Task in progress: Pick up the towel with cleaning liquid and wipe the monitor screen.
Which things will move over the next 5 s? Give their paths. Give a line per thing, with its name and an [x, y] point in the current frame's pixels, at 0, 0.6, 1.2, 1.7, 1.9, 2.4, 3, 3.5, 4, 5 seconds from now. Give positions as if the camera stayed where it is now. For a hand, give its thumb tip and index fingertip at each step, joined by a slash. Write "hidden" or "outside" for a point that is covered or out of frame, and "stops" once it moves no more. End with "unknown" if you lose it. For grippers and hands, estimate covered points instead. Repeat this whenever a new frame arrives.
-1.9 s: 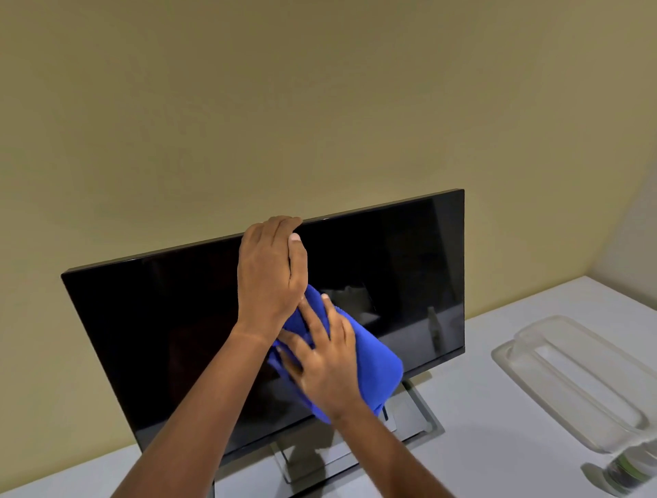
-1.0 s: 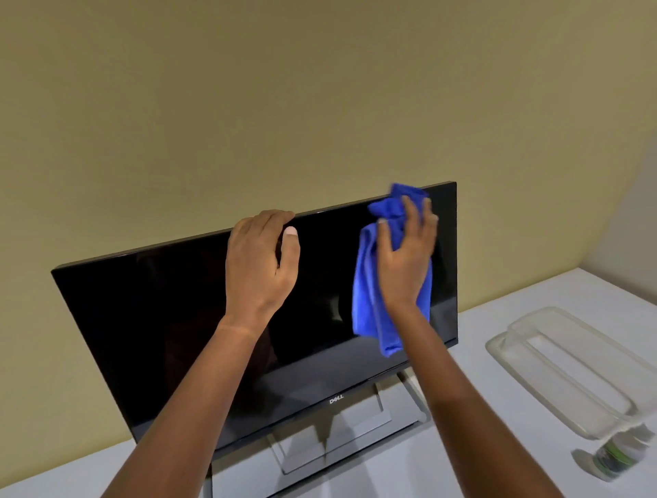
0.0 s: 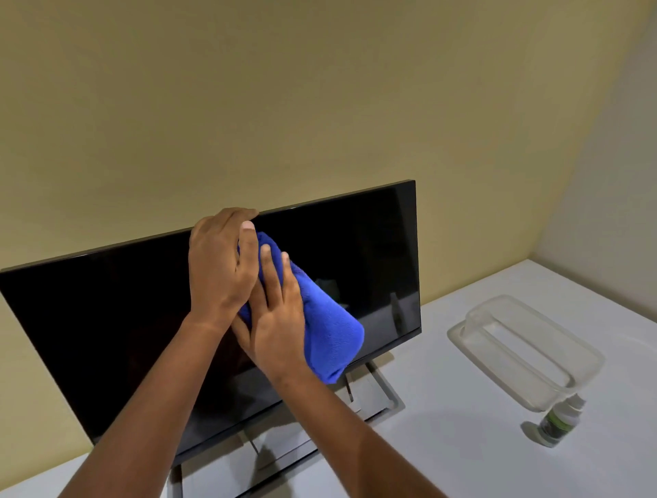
blue microfiber towel: [305, 313] [375, 352] [351, 387] [284, 477] outside [341, 330] [327, 336] [258, 369] [359, 297] [357, 308]
left hand: [243, 217]/[255, 215] [245, 219]/[255, 211] [131, 390]/[72, 370] [82, 457]/[113, 435] [66, 454]/[100, 429] [70, 387]/[56, 358] [81, 381]/[51, 361] [53, 387]/[55, 365] [45, 379]/[56, 359] [51, 380]/[61, 363]
right hand: [227, 301]/[249, 254] [395, 305]/[416, 303] [369, 343]/[391, 337] [245, 452]/[266, 400] outside/[201, 438] [334, 296]/[377, 258] [301, 316]/[326, 287] [223, 399]/[199, 369] [342, 270]/[365, 251] [343, 292]/[366, 264]

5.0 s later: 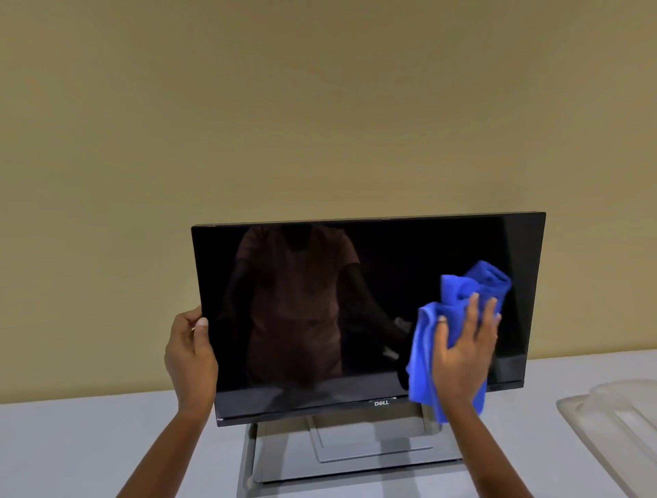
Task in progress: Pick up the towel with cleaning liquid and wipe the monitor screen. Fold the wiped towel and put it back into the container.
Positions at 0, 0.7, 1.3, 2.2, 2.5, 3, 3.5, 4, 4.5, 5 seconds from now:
blue microfiber towel: [455, 339] [314, 374] [452, 279] [330, 417] [361, 349] [482, 280] [482, 377] [426, 452] [400, 460] outside
left hand: [198, 321]/[205, 311] [199, 324]/[204, 314] [147, 258]/[197, 242] [194, 357]/[205, 332] [265, 283]/[256, 253] [360, 240]/[329, 218] [361, 296]/[328, 269] [414, 384]/[396, 362] [380, 387]/[390, 396] [342, 416]/[348, 436]
right hand: [444, 318]/[474, 295] [275, 379]/[273, 337] [449, 240]/[479, 226] [310, 435]/[271, 416] [337, 350]/[310, 319] [462, 269]/[477, 228] [477, 355]/[508, 346] [416, 442]/[442, 387] [398, 425]/[392, 386] [418, 452]/[410, 420]

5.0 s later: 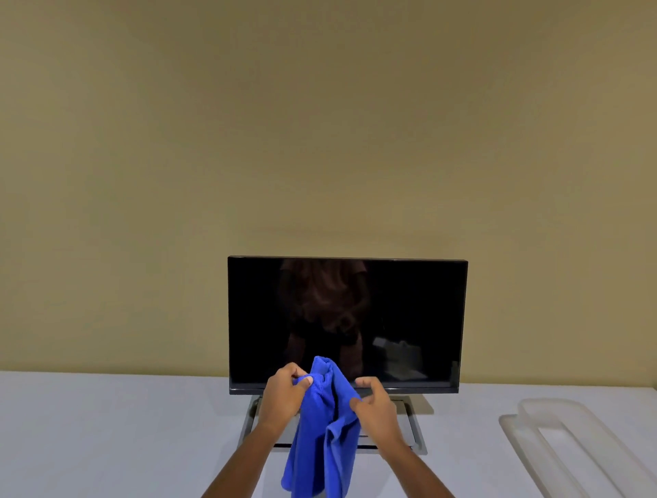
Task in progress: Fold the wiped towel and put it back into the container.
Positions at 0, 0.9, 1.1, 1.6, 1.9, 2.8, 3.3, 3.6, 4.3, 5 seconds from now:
blue microfiber towel: [323, 429] [318, 441] [309, 437] [300, 447] [326, 457] outside outside outside [418, 363] [439, 298]
left hand: [308, 376]/[308, 383] [331, 377]/[330, 378] [325, 371]/[325, 375] [270, 370]/[270, 376] [276, 395]/[282, 393] [316, 491]/[321, 482] outside outside/[364, 470] [424, 339]/[423, 328] [266, 252]/[262, 254]
right hand: [354, 404]/[352, 385] [346, 386]/[337, 389] [343, 401]/[344, 405] [375, 428]/[384, 433] [391, 429]/[400, 427] outside outside outside [405, 383]/[425, 335] [419, 299]/[440, 275]

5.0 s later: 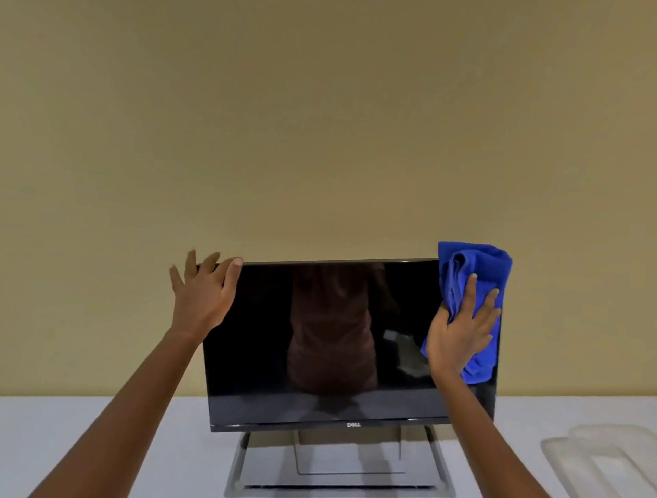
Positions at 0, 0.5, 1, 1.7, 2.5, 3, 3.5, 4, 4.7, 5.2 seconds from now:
blue microfiber towel: [470, 310] [246, 379] [470, 387] [207, 447] [289, 482] outside outside [638, 471] outside outside
left hand: [239, 260]/[239, 260] [159, 284]/[205, 268] [196, 372]/[210, 348] [179, 409]/[191, 399] [269, 410]/[265, 426] [446, 460]/[471, 477] [625, 495]/[611, 462] [592, 384]/[583, 383] outside [645, 429]/[630, 424]
right hand: [443, 313]/[469, 278] [248, 388]/[222, 378] [450, 392]/[479, 368] outside/[203, 437] [329, 403]/[335, 420] [455, 478]/[457, 456] outside/[632, 491] outside/[650, 482] outside outside

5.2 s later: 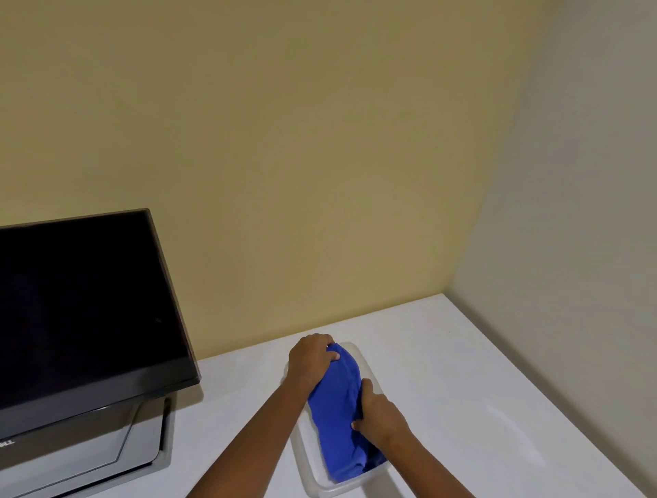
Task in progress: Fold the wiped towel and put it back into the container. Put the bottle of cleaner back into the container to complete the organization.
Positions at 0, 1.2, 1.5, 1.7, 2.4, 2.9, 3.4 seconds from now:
small white spray bottle with green label: outside outside outside outside [297, 412] [312, 368] [302, 374]
left hand: [335, 347]/[332, 344] [272, 403]/[279, 380] [240, 482]/[249, 455] outside [309, 447]/[304, 427] [289, 417]/[279, 392] [306, 415]/[289, 384]
right hand: [356, 410]/[359, 383] [341, 468]/[321, 422] outside/[277, 472] outside/[276, 497] [287, 415]/[285, 374] [305, 379]/[310, 369] [298, 382]/[302, 372]

